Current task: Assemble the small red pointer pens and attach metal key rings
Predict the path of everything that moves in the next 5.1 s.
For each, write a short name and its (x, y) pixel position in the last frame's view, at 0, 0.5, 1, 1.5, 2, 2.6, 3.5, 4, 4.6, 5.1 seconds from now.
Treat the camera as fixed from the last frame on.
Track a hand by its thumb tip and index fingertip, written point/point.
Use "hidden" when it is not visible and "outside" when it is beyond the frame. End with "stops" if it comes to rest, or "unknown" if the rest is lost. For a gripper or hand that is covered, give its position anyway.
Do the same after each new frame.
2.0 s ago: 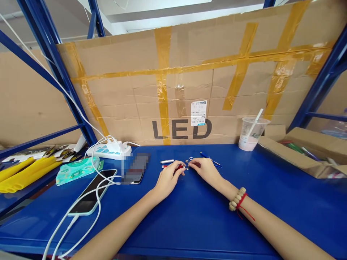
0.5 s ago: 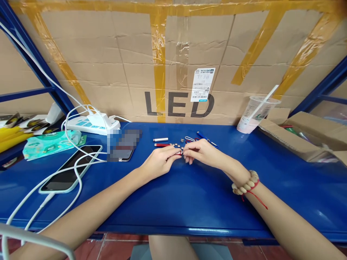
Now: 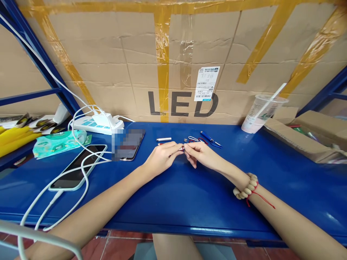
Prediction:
red pointer pen: (181, 149) (174, 146) (179, 150) (178, 146) (180, 149) (179, 152) (169, 143) (168, 143) (171, 147) (178, 144)
thin red tool: hidden hidden hidden hidden hidden hidden (201, 143) (187, 149) (188, 153) (186, 144)
left hand: (182, 151)/(186, 149) (179, 145)/(183, 146) (183, 152)/(184, 151) (181, 148)/(183, 144) (182, 149)/(185, 151) (179, 151)/(183, 151) (180, 141)/(172, 147) (180, 142)/(173, 146) (184, 145)/(174, 150) (180, 144)/(181, 150)
right hand: (183, 145)/(189, 158) (185, 146)/(184, 144) (185, 147)/(187, 149) (182, 145)/(180, 145) (185, 146)/(187, 147) (179, 147)/(187, 159) (195, 143)/(196, 146) (181, 150)/(177, 141) (182, 151)/(180, 154) (185, 143)/(176, 136)

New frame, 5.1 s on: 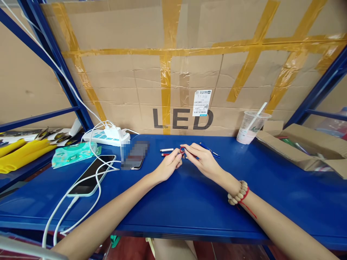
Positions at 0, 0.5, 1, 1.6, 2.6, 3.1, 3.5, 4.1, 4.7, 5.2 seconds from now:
red pointer pen: (181, 153) (182, 153) (181, 150) (193, 143) (208, 145) stops
red pointer pen: (165, 155) (165, 155) (165, 155) (173, 154) (173, 151) (178, 154) stops
thin red tool: (188, 152) (189, 149) (190, 150) hidden (218, 153) stops
left hand: (182, 153)/(183, 159) (183, 152)/(184, 159) (182, 149)/(183, 155) (178, 154)/(177, 145) (175, 152)/(176, 151) (180, 156)/(184, 153) (181, 158)/(184, 155) (178, 154)/(180, 153) (178, 154)/(181, 153) (182, 157)/(182, 154)
right hand: (187, 153)/(178, 147) (188, 150)/(181, 144) (187, 151)/(180, 145) (200, 142)/(196, 142) (186, 157)/(185, 158) (185, 151)/(184, 152) (184, 154)/(184, 155) (186, 153)/(183, 149) (186, 157)/(186, 159) (185, 152)/(183, 153)

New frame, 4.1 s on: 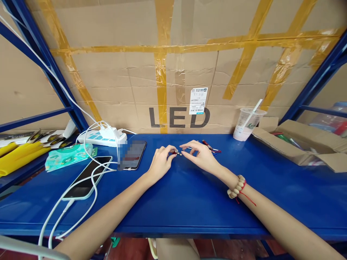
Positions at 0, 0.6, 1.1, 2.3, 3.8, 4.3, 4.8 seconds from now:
left hand: (175, 154)/(177, 152) (175, 153)/(178, 153) (179, 156)/(179, 153) (173, 153)/(172, 152) (179, 159)/(179, 158) stops
right hand: (183, 152)/(180, 148) (183, 156)/(183, 158) (182, 151)/(180, 152) (178, 160)/(175, 159) (181, 156)/(179, 155) stops

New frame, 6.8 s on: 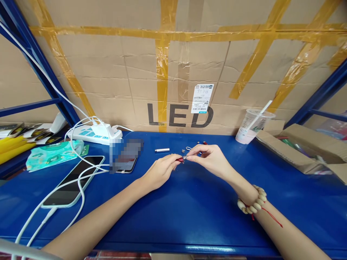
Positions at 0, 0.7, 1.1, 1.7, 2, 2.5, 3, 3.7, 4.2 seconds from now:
small metal end cap: (185, 157) (186, 164) (185, 163) (185, 166) (184, 164) (181, 160) (184, 164) (184, 162) (183, 160)
right hand: (186, 156)/(186, 157) (184, 163)/(187, 165) (184, 163)/(186, 165) (186, 164)/(189, 172) (183, 161)/(190, 174) (183, 159)/(185, 161) (186, 163)/(186, 165) (180, 159)/(183, 165) (185, 160)/(184, 158)

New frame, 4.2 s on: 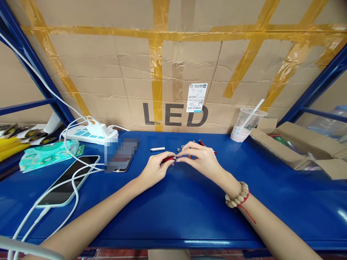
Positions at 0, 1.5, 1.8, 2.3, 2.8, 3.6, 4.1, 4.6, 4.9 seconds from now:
red pointer pen: (169, 159) (170, 163) (168, 159) (171, 163) (171, 163) (171, 161) (170, 166) (169, 164) (167, 160)
left hand: (173, 159)/(177, 159) (175, 164)/(177, 162) (173, 159)/(175, 158) (175, 164)/(176, 165) (175, 164)/(180, 155) (174, 161)/(177, 165) (174, 167)/(176, 167) (175, 165)/(174, 165) (173, 160)/(173, 158)
right hand: (178, 158)/(177, 156) (176, 160)/(180, 169) (184, 148)/(185, 155) (177, 160)/(183, 169) (177, 158)/(183, 166) (176, 159)/(180, 163) (174, 164)/(180, 172) (175, 161)/(180, 172) (179, 154)/(181, 162)

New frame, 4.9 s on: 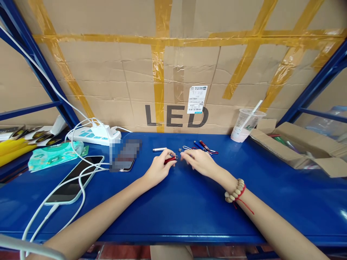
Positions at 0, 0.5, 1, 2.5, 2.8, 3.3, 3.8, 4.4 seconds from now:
red pointer pen: (170, 160) (164, 154) (164, 156) (168, 154) (169, 158) (170, 156) (171, 156) (172, 160)
thin red tool: (213, 152) (194, 153) (181, 157) (182, 154) (183, 158) (196, 166) (212, 177) hidden
left hand: (175, 159)/(175, 157) (174, 153)/(170, 158) (174, 155)/(167, 159) (173, 154)/(174, 155) (176, 159)/(174, 155) (172, 157)/(173, 154) (176, 158)/(178, 158) (177, 161)/(179, 160)
right hand: (181, 153)/(183, 161) (195, 154)/(194, 156) (176, 163)/(172, 155) (180, 154)/(173, 150) (177, 163)/(174, 144) (182, 152)/(179, 154) (179, 153)/(179, 152) (176, 162)/(175, 160)

